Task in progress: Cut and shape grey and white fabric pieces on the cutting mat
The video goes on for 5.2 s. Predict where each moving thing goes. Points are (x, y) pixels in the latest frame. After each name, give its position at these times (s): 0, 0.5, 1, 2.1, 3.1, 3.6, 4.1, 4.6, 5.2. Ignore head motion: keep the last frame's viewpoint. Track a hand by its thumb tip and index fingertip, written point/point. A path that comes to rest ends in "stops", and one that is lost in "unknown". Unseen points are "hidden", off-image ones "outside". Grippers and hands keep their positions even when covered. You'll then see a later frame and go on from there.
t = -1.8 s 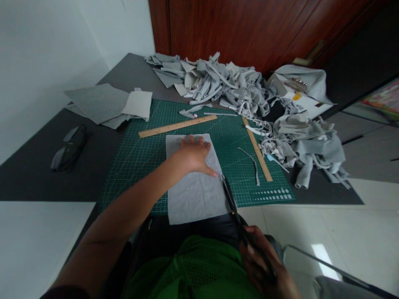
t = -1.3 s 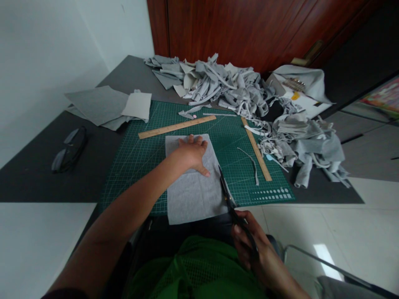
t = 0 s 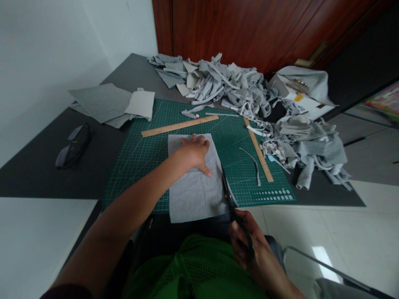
black scissors: (232, 209) (233, 210) (233, 210) (234, 212) (234, 212) (240, 222) (234, 206) stops
right hand: (233, 223)/(231, 216) (234, 223)/(232, 216) (234, 222)/(232, 215) (236, 223)/(233, 217) (241, 223)/(235, 218) (251, 241)/(244, 231) (243, 219)/(237, 213) (241, 220)/(237, 214) (236, 219)/(234, 214)

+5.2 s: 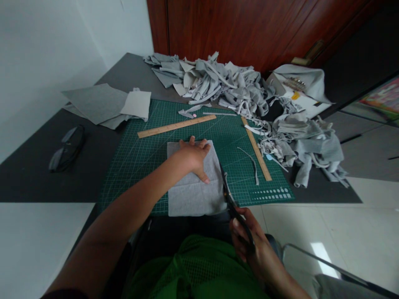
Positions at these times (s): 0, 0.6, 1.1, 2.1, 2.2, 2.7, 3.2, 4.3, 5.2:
black scissors: (232, 207) (232, 207) (231, 207) (233, 209) (233, 209) (228, 196) (228, 195) (227, 196) (232, 206)
right hand: (234, 219)/(232, 214) (233, 220)/(232, 214) (232, 222)/(230, 214) (235, 221)/(233, 216) (239, 221)/(235, 216) (232, 205)/(231, 202) (230, 204)/(229, 203) (229, 206)/(229, 202) (244, 220)/(238, 215)

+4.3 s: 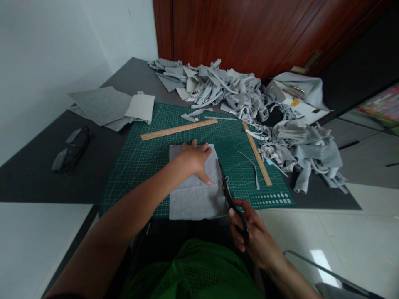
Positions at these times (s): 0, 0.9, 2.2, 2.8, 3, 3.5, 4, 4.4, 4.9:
black scissors: (229, 199) (233, 210) (227, 202) (227, 202) (228, 203) (228, 202) (227, 203) (227, 198) (226, 194)
left hand: (211, 188)/(218, 150) (211, 176)/(212, 156) stops
right hand: (230, 210)/(230, 206) (245, 225)/(239, 219) (231, 214)/(229, 210) (230, 213)/(227, 209) (230, 214)/(228, 209) (231, 214)/(228, 209) (230, 213)/(228, 210) (233, 207)/(231, 207) (229, 202)/(228, 201)

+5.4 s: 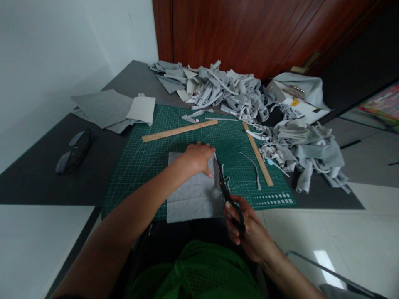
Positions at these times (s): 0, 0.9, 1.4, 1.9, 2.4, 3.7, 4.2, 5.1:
black scissors: (226, 194) (226, 193) (226, 187) (224, 185) (224, 186) (248, 204) (262, 222) (265, 213)
thin grey fabric strip: (228, 181) (228, 181) (228, 181) (228, 181) (228, 181) (239, 185) (238, 185) (254, 168)
left hand: (210, 177)/(213, 156) (210, 177)/(213, 155) (211, 177)/(212, 156) (210, 177)/(213, 155) (210, 177)/(214, 155) (208, 173)/(210, 149) (217, 163)/(211, 153) (216, 176)/(210, 154)
right hand: (227, 204)/(227, 201) (228, 204)/(229, 202) (230, 195)/(232, 196) (225, 191)/(227, 191) (224, 192)/(226, 192) (255, 218)/(251, 211) (279, 242)/(267, 232) (274, 230)/(268, 224)

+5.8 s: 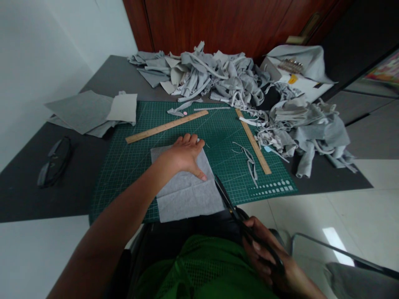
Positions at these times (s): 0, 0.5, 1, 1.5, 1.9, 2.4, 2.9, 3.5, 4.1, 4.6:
black scissors: (238, 218) (229, 213) (222, 195) (219, 196) (220, 198) (220, 198) (220, 197) (218, 194) (217, 194) (246, 184)
left hand: (203, 179)/(204, 150) (205, 172)/(202, 150) (205, 171)/(202, 150) (205, 172)/(202, 149) (204, 172)/(202, 149) (204, 171)/(202, 149) (204, 173)/(203, 149) (205, 172)/(203, 149) (205, 172)/(204, 149) (198, 169)/(202, 149)
right hand: (253, 239)/(245, 228) (239, 229)/(233, 221) (227, 207)/(226, 203) (222, 209)/(222, 204) (221, 210)/(221, 206) (221, 210)/(221, 207) (225, 208)/(226, 204) (218, 206)/(221, 202) (218, 207)/(220, 203) (247, 194)/(251, 193)

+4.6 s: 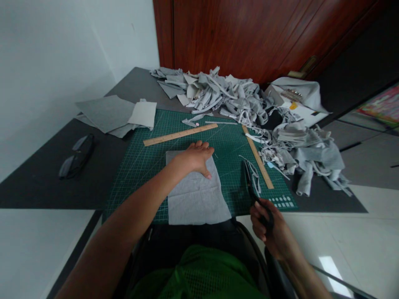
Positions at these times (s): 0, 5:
light grey fabric square: (195, 188) (217, 163)
left hand: (208, 177)/(212, 158) (224, 179)/(225, 151)

